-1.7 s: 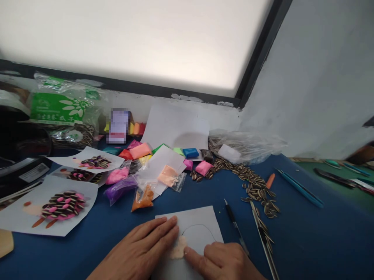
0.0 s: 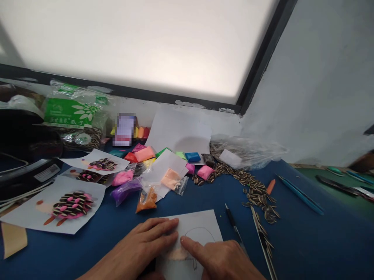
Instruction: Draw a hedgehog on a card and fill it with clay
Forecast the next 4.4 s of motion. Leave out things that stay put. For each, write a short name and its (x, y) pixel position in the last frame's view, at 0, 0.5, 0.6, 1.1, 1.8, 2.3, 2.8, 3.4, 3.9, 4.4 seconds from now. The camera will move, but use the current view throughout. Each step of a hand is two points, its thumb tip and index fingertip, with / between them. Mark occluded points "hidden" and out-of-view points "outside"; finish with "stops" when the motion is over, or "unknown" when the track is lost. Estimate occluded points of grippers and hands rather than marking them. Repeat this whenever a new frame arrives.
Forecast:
left hand: (163, 274)/(186, 234) (162, 276)/(186, 229) (160, 277)/(185, 230) (153, 273)/(181, 233) (151, 270)/(174, 229) (151, 279)/(176, 231) outside/(173, 232) outside/(183, 247) outside/(181, 247) outside/(183, 251)
right hand: (202, 263)/(180, 236) (199, 258)/(178, 242) (195, 260)/(179, 245) (202, 263)/(180, 241) (206, 264)/(181, 230) (209, 266)/(180, 245) (193, 276)/(176, 248) outside/(174, 254) outside/(179, 239) (189, 279)/(179, 240)

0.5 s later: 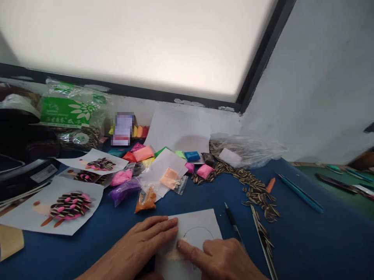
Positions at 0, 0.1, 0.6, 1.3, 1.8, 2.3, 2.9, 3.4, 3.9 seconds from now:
left hand: (161, 276)/(186, 229) (160, 277)/(185, 230) (153, 273)/(180, 233) (151, 270)/(173, 228) (150, 278)/(176, 230) outside/(172, 231) outside/(182, 247) outside/(181, 247) outside/(182, 251)
right hand: (199, 257)/(177, 241) (195, 259)/(179, 244) (202, 262)/(179, 241) (206, 263)/(181, 229) (209, 265)/(179, 244) (193, 275)/(175, 247) outside/(173, 253) outside/(178, 239) (189, 279)/(179, 239)

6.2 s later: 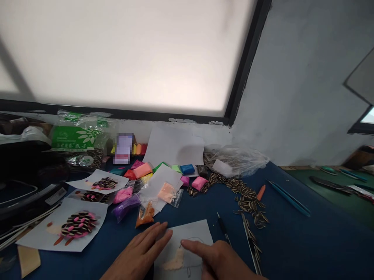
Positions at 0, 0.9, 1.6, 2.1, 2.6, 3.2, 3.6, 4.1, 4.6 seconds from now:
bag of peach clay: (169, 193) (169, 193) (171, 195) (173, 202) (165, 232) (171, 243) (177, 232) (187, 228) (186, 231)
left hand: (161, 277)/(174, 230) (156, 247)/(169, 246) (162, 202)/(170, 189) (174, 196)/(181, 192) (175, 214)/(173, 213) (179, 222)/(179, 225) (174, 219)/(177, 213) unknown
right hand: (195, 275)/(177, 249) (193, 255)/(213, 272) (191, 257)/(200, 263) (198, 217)/(202, 229) (184, 218)/(183, 225) (181, 242)/(181, 245) (185, 231)/(188, 239) (181, 234)/(187, 242) (183, 230)/(193, 240)

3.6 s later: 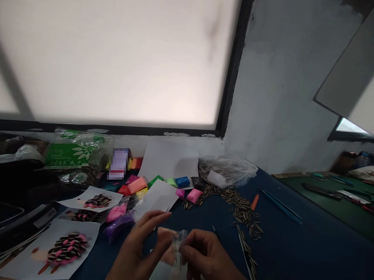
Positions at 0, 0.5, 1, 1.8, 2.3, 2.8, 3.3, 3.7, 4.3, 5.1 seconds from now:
bag of peach clay: (170, 247) (181, 243) (180, 245) (170, 247) (172, 255) (174, 262) (170, 263) (171, 261) (169, 269) (169, 253)
right hand: (177, 244)/(182, 254) (175, 249)/(181, 258) (177, 244)/(187, 255) (185, 231)/(183, 232) (180, 253)/(177, 257) (177, 251)/(192, 248) (178, 241)/(182, 257) (177, 249)/(185, 256) (177, 256)/(184, 264) (173, 252)/(186, 267)

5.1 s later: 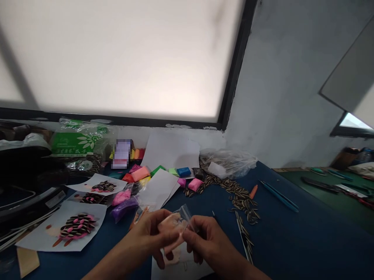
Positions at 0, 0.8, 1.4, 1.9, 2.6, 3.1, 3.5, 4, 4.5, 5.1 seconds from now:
bag of peach clay: (173, 229) (151, 202) (152, 199) (155, 202) (155, 202) (155, 202) (155, 202) (155, 202) (156, 205) (161, 196)
bag of orange clay: (139, 216) (139, 216) (139, 216) (139, 216) (139, 216) (139, 216) (139, 216) (139, 216) (140, 210) (141, 202)
left hand: (184, 223)/(177, 229) (151, 195)/(149, 195) (149, 209)/(163, 202) (164, 225)/(173, 227) (164, 223)/(167, 234) (163, 222)/(166, 232) (158, 224)/(169, 228) (156, 218)/(166, 219) (140, 207)/(145, 198) (136, 205)/(141, 210)
right hand: (177, 229)/(188, 243) (187, 227)/(182, 235) (191, 234)/(190, 242) (205, 232)/(193, 229) (202, 220)/(196, 223) (203, 225)/(193, 225) (200, 233)/(192, 234) (200, 234)/(192, 234) (202, 227)/(191, 225) (198, 228)/(193, 234)

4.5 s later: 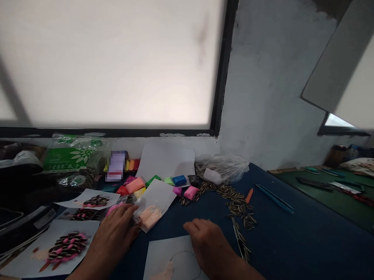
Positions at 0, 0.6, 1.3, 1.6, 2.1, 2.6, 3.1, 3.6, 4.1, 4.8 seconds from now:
bag of peach clay: (149, 216) (149, 205) stops
bag of orange clay: (130, 224) (133, 214) (165, 222) (167, 239) (163, 240) (165, 241) (164, 239) (184, 202) (181, 218) (173, 217)
bag of purple clay: (114, 226) (114, 226) (114, 226) (114, 226) (114, 226) (114, 226) (114, 226) (114, 226) (120, 200) (139, 214)
left hand: (134, 220)/(139, 210) (129, 218)/(135, 223) (162, 218)/(169, 218) (167, 227)/(172, 225) (165, 222)/(165, 227) (169, 230)/(169, 223) (167, 226)/(168, 229) (149, 234)/(162, 228) (125, 222)/(138, 210) (151, 212)/(152, 207)
right hand: (198, 236)/(186, 235) (194, 237)/(189, 244) (182, 220)/(179, 228) (178, 225)/(184, 236) (175, 228)/(175, 238) (179, 221)/(184, 237) (176, 226)/(178, 240) (192, 212)/(183, 211) (197, 219)/(188, 226) (197, 230)/(188, 233)

